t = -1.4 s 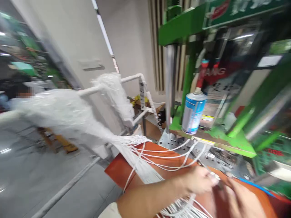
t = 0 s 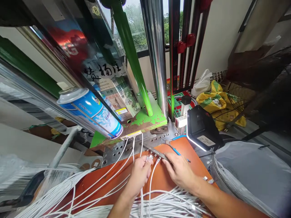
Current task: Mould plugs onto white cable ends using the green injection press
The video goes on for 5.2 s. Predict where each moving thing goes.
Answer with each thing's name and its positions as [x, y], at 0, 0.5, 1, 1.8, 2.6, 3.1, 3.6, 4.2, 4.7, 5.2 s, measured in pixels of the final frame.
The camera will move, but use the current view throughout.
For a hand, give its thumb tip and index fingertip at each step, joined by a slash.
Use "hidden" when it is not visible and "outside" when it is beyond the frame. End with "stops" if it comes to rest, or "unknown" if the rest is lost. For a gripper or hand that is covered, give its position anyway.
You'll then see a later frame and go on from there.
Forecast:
metal plug-holder bar: [157, 153] [157, 155] [157, 158] [157, 159] [157, 159] [156, 159] [156, 158] [157, 157] [155, 158] [154, 158]
bunch of four white cables: [145, 191] [147, 189] [144, 188] hidden hidden [145, 187] [148, 191] [149, 190] [146, 187] [147, 177]
right hand: [165, 159]/[166, 165] [165, 161]/[165, 164] [164, 164]/[167, 169] [166, 163]/[166, 167] [165, 168]/[167, 173] [165, 168]/[167, 173] unknown

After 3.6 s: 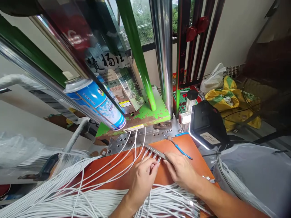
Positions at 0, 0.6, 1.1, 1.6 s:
bunch of four white cables: [148, 182] [148, 181] [146, 178] [147, 169]
left hand: [157, 163]/[157, 168] [157, 162]/[156, 168] [118, 162]/[118, 157] [153, 165]/[156, 168]

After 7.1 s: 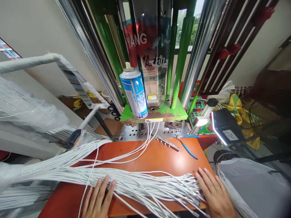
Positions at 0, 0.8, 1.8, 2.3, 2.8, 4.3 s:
bunch of four white cables: hidden [148, 164] [179, 188] [153, 167] [156, 167] [155, 169]
right hand: [208, 192]/[196, 175] [157, 164]/[159, 171] [193, 181]/[192, 187] [174, 148]/[172, 149] [174, 151]/[173, 154] [173, 152]/[173, 155]

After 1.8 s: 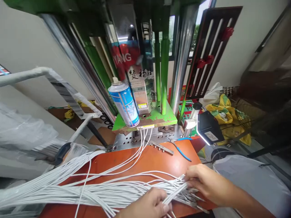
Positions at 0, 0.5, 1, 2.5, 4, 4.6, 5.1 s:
metal plug-holder bar: [161, 148] [161, 147] [162, 148] [163, 151] [168, 153] stops
bunch of four white cables: [174, 193] [150, 173] [153, 171] [153, 175] [157, 178] [155, 180] [157, 178]
left hand: [176, 209]/[173, 212] [162, 148]/[160, 154] [164, 153]/[160, 160] [160, 150]/[155, 151] [163, 148]/[157, 150] [161, 148]/[156, 148] [162, 144]/[157, 146]
right hand: [187, 184]/[186, 191] [168, 152]/[167, 153] [168, 155]/[168, 158] [167, 156]/[168, 159] [172, 158]/[174, 163] stops

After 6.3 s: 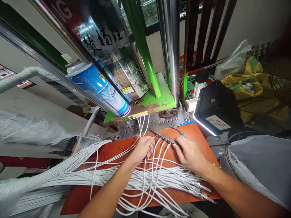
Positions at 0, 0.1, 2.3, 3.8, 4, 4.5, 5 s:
metal plug-holder bar: [164, 137] [164, 137] [160, 146] [156, 139] [157, 134] hidden hidden
bunch of four white cables: [154, 163] [153, 163] [149, 160] [158, 154] [159, 153] [146, 119] [145, 134]
left hand: [155, 139]/[154, 144] [155, 139]/[154, 145] [143, 118]/[148, 122] [163, 164]/[165, 157] [161, 171]/[161, 171] [151, 122]/[150, 129] [140, 117]/[143, 111]

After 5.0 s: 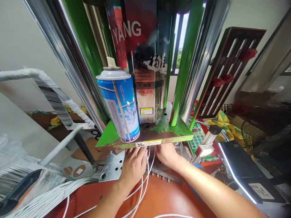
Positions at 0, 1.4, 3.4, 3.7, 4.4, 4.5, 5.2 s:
bunch of four white cables: [145, 176] [145, 183] [145, 180] stops
right hand: [154, 141]/[151, 138] [151, 156]/[145, 144] outside outside outside outside outside

